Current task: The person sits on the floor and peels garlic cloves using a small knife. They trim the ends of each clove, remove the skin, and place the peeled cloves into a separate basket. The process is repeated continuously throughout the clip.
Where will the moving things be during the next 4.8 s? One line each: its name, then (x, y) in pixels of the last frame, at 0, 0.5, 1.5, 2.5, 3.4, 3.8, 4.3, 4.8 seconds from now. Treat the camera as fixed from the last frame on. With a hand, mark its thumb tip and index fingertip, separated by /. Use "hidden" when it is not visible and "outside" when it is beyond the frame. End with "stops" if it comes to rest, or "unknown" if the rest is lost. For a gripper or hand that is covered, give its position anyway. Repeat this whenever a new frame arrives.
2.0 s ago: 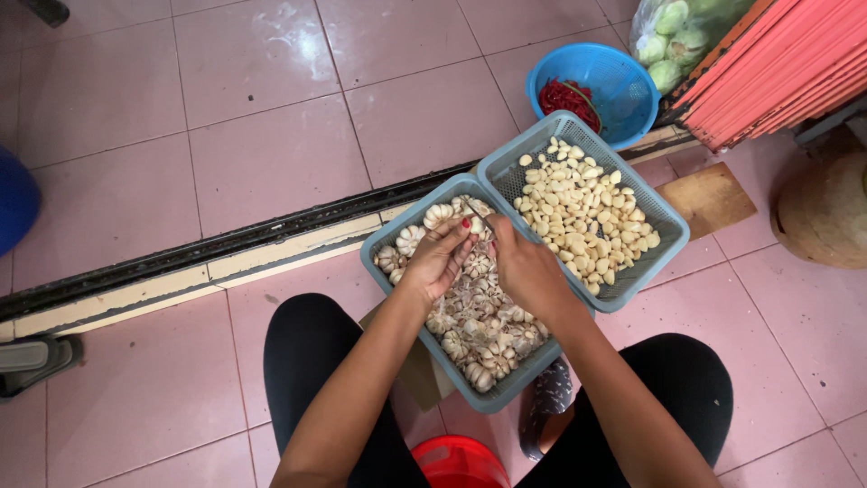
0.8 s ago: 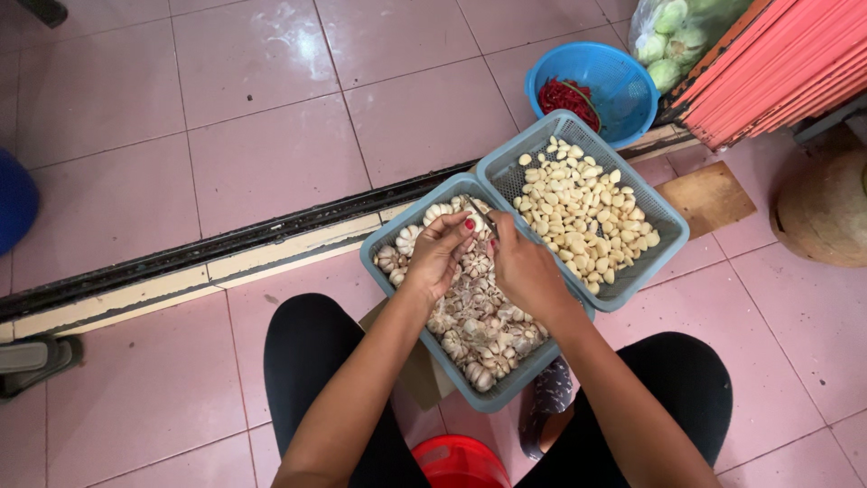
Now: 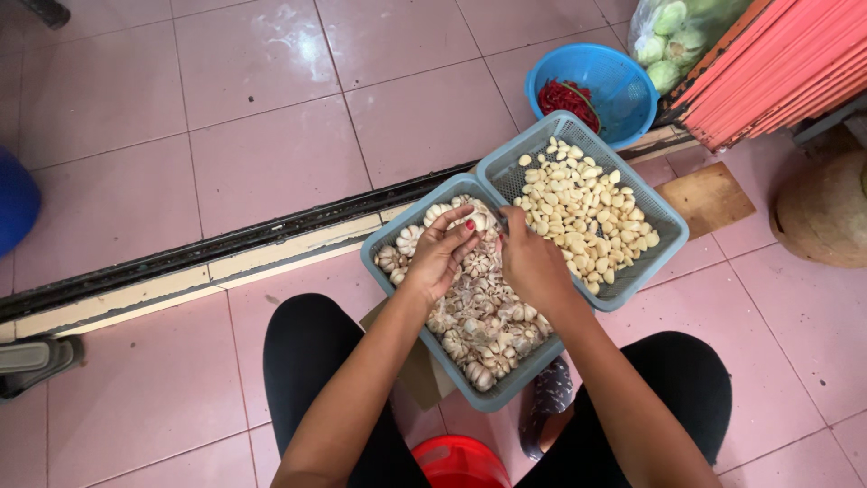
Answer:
small knife: (500, 221) (488, 216) (482, 216) hidden (500, 219) (571, 194) (572, 193) (567, 202)
garlic clove: (477, 221) (473, 221) (461, 220) (464, 226) (474, 242) hidden hidden hidden
left hand: (468, 226)/(470, 211) (463, 225)/(471, 209) (456, 227)/(457, 206) (458, 232)/(458, 216) (465, 245)/(467, 234) (470, 236)/(473, 225) (459, 251)/(470, 238) (456, 248)/(458, 241)
right hand: (501, 239)/(506, 214) (502, 242)/(496, 213) (493, 244)/(490, 214) (489, 249)/(479, 218) (491, 244)/(501, 225) (548, 211)/(549, 207) (559, 211)/(562, 198) (553, 223)/(558, 210)

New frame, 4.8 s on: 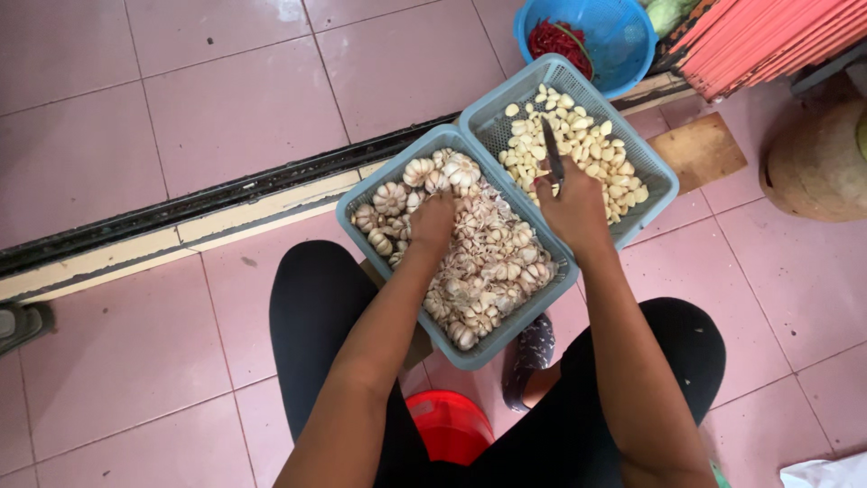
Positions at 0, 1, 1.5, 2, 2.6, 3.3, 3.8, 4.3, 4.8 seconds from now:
small knife: (554, 157) (488, 160) (497, 164) (491, 161) (497, 162) (504, 174) stops
garlic clove: hidden (470, 171) (482, 164) (480, 173) (484, 180) (491, 192) (488, 184) (484, 185) (477, 175)
left hand: (441, 207)/(442, 200) (464, 182)/(465, 164) (471, 173)/(475, 160) (472, 175)/(475, 174) (478, 182)/(478, 173) (479, 196)/(487, 187) (477, 189)/(482, 170) (475, 196)/(479, 178) (469, 186)/(471, 167)
right hand: (540, 181)/(545, 166) (479, 178)/(487, 161) (496, 180)/(502, 150) (489, 185)/(495, 158) (492, 189)/(504, 171) (496, 205)/(498, 191) (494, 192)/(500, 177) stops

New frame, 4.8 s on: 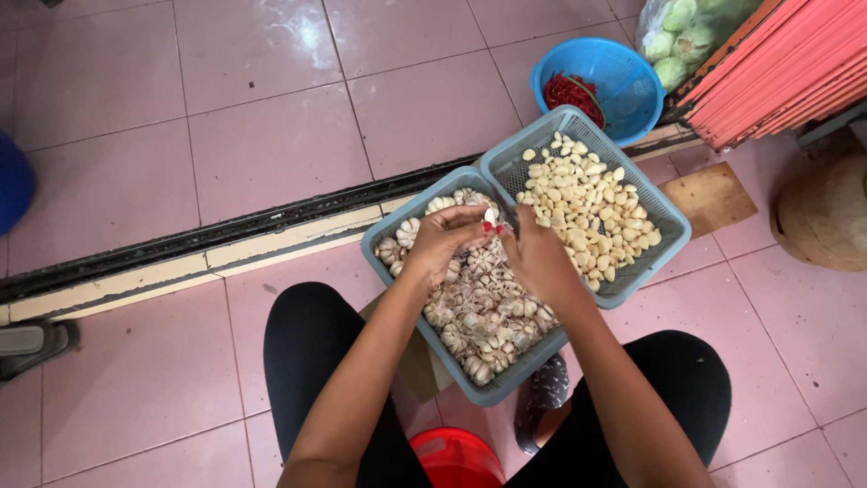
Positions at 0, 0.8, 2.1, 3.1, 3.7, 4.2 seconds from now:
small knife: (512, 217) (493, 206) (505, 212) (491, 212) (498, 217) (508, 210)
right hand: (506, 235)/(513, 224) (505, 231)/(506, 205) (506, 229)/(513, 201) (502, 235)/(501, 211) (497, 234)/(505, 208) (503, 231)/(514, 212)

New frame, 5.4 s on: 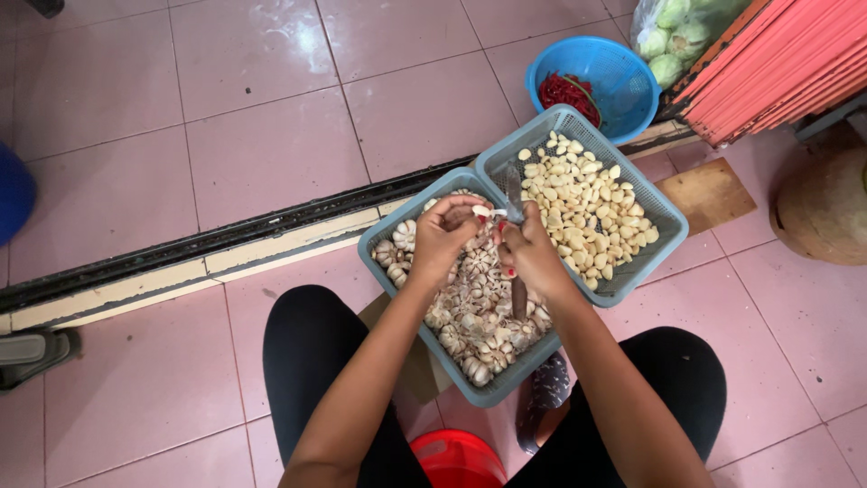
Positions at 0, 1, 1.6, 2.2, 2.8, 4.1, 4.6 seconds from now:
small knife: (515, 210) (486, 213) (485, 212) (503, 211) (486, 214) (500, 213) (498, 217)
left hand: (479, 221)/(481, 203) (467, 211)/(468, 195) (464, 213)/(469, 200) (469, 215)/(472, 199) (469, 215)/(469, 199) (475, 227)/(476, 214) (477, 229)/(474, 220)
right hand: (502, 229)/(508, 217) (486, 232)/(494, 207) (496, 234)/(493, 205) (505, 223)/(510, 211) (484, 236)/(492, 207) (487, 232)/(498, 223) (486, 238)/(500, 230)

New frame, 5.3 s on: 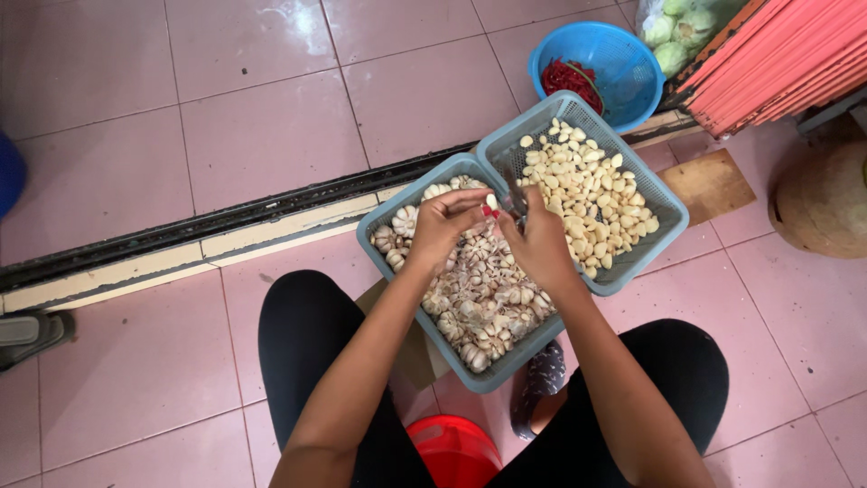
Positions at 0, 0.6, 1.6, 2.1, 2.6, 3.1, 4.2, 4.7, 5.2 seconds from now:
small knife: (518, 198) (500, 201) (504, 200) (525, 196) (591, 176) (551, 190) (551, 185) (548, 189) (520, 200)
garlic clove: (490, 202) (489, 198) (492, 199) (502, 218) hidden hidden hidden hidden hidden
partial garlic bulb: hidden hidden hidden hidden hidden (476, 243) (518, 187) (522, 182) (476, 239)
left hand: (485, 212)/(488, 193) (482, 207)/(480, 196) (483, 204)/(487, 193) (490, 224)/(494, 205) (456, 244)/(463, 236) (476, 253)/(467, 240) (506, 201)/(495, 171) (489, 191)/(493, 179) (481, 190)/(484, 169)
right hand: (501, 214)/(511, 200) (498, 218)/(505, 193) (503, 214)/(509, 192) (512, 217)/(515, 212) (575, 202)/(589, 181) (548, 212)/(558, 202) (530, 192)/(519, 196) (536, 193)/(528, 198) (510, 210)/(510, 203)

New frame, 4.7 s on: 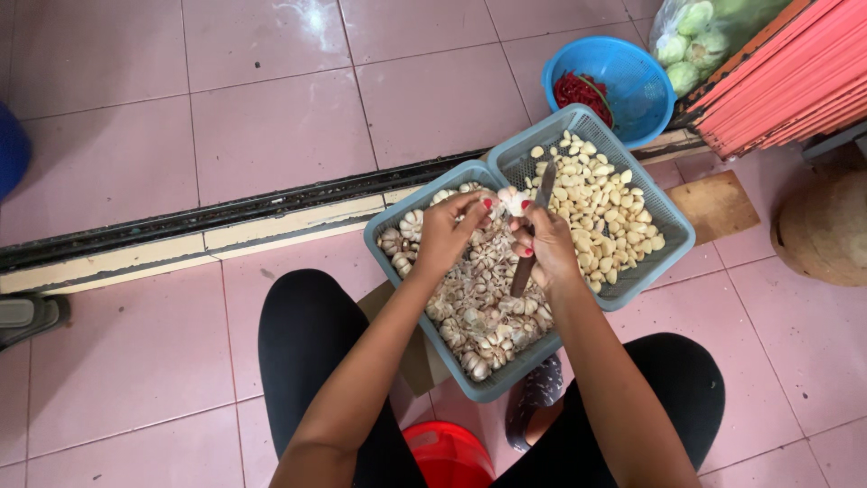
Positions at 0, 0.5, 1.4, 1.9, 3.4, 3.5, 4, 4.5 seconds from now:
small knife: (539, 206) (512, 215) (501, 198) (498, 188) (509, 195) (523, 193) (520, 208) (494, 200)
partial garlic bulb: (512, 201) (466, 251) stops
left hand: (482, 205)/(487, 194) (475, 204)/(479, 183) (492, 206)/(489, 191) (491, 212)/(489, 197) (486, 208)/(486, 186) (485, 206)/(486, 185) (476, 196)/(478, 171) (480, 204)/(478, 184)
right hand: (527, 209)/(519, 213) (502, 224)/(502, 217) (500, 214)/(508, 187) (494, 217)/(506, 195) (497, 215)/(508, 205) (507, 213)/(516, 201) (517, 216)/(519, 219) (493, 217)/(504, 188)

